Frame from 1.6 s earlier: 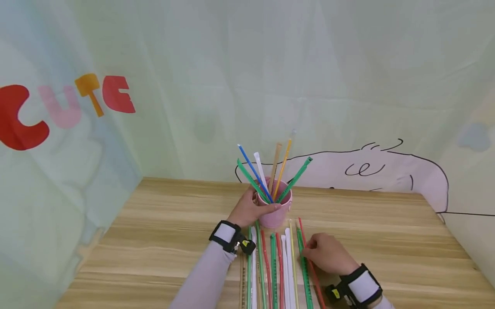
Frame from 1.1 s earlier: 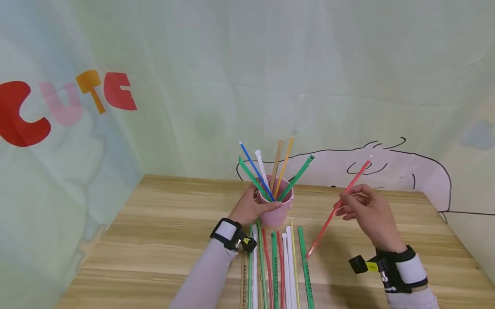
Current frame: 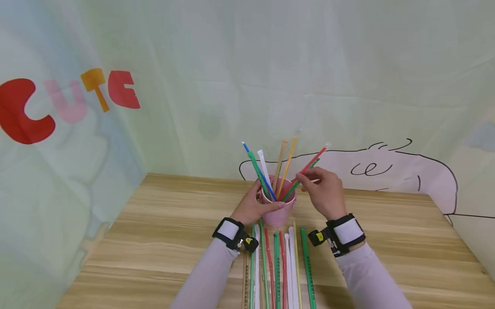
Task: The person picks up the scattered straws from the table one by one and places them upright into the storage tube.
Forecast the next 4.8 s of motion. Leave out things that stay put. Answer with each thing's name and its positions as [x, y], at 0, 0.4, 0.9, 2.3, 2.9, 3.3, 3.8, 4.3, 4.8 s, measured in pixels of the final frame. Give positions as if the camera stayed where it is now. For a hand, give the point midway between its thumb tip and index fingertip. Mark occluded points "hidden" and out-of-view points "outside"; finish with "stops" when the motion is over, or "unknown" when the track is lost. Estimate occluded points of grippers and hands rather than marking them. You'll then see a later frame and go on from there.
brown paper-wrapped straw: [246, 272] [246, 272] [246, 272] [246, 272] [246, 272] [234, 275] [223, 205] [235, 167] [253, 176]
left hand: [269, 188] [268, 188] [269, 188] [249, 194] [239, 251] [232, 241] [210, 188] [214, 153] [237, 167]
right hand: [289, 175] [288, 188] [282, 184] [271, 184] stops

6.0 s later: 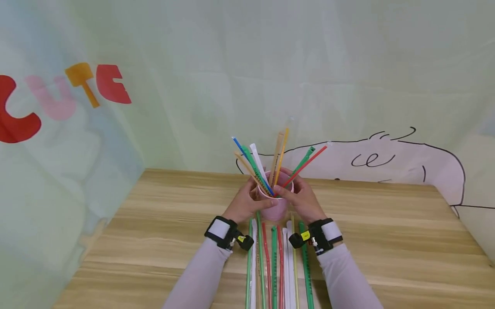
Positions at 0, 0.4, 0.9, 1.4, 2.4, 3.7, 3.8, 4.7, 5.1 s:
dark green paper-wrapped straw: [306, 265] [306, 265] [306, 265] [306, 265] [326, 250] [293, 172] [291, 172] [295, 178] [295, 178]
right hand: [268, 177] [268, 178] [281, 176] [300, 234] [312, 229] [280, 174] [279, 176] [269, 192] [261, 192]

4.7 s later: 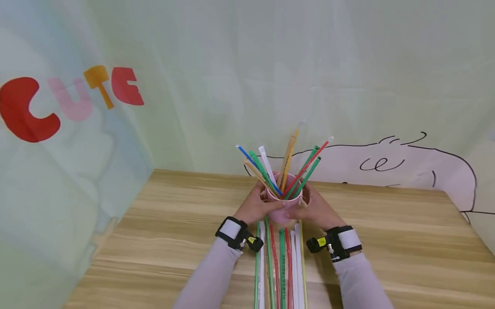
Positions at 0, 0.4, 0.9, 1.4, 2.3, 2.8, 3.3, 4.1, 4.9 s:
light green wrapped straw: [257, 267] [257, 267] [257, 267] [257, 267] [250, 269] [240, 242] [237, 163] [257, 182] [256, 182]
left hand: [272, 188] [273, 187] [266, 188] [248, 228] [248, 236] [232, 208] [225, 158] [254, 192] [278, 192]

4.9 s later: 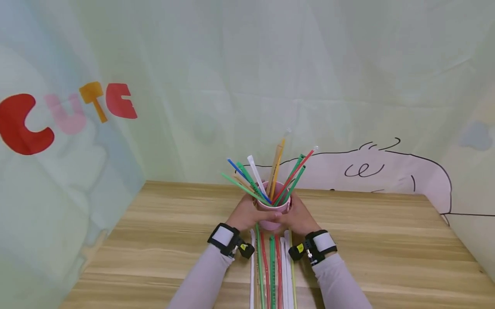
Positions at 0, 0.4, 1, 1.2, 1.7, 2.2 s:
yellow wrapped straw: [293, 270] [293, 270] [293, 270] [293, 270] [296, 269] [315, 252]
right hand: [263, 201] [263, 200] [268, 205] [281, 222] [284, 251] [303, 229]

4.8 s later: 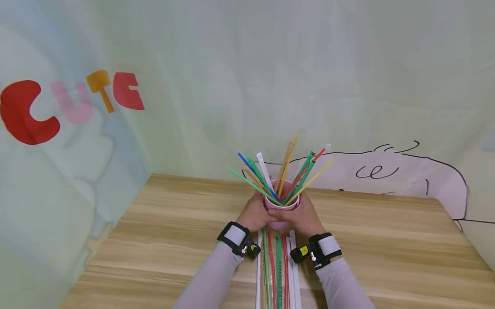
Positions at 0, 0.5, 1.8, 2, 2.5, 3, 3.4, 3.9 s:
white paper-wrapped straw: [258, 272] [258, 272] [252, 270] [252, 259] [226, 180] [250, 183] [259, 185] [259, 186]
left hand: [273, 197] [259, 199] [248, 239] [242, 225] [208, 169] [236, 173] [248, 179] [263, 191]

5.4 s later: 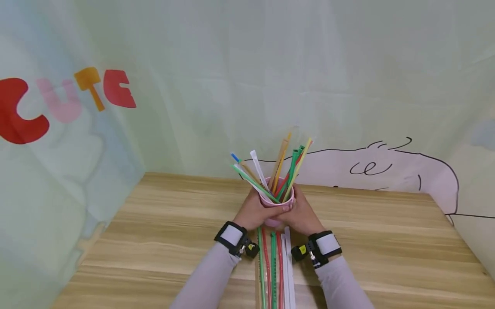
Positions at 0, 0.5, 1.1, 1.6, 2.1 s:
white paper-wrapped straw: [290, 270] [290, 270] [293, 271] [312, 248] [329, 178]
right hand: [268, 196] [285, 239] [278, 256] [304, 225] [327, 169]

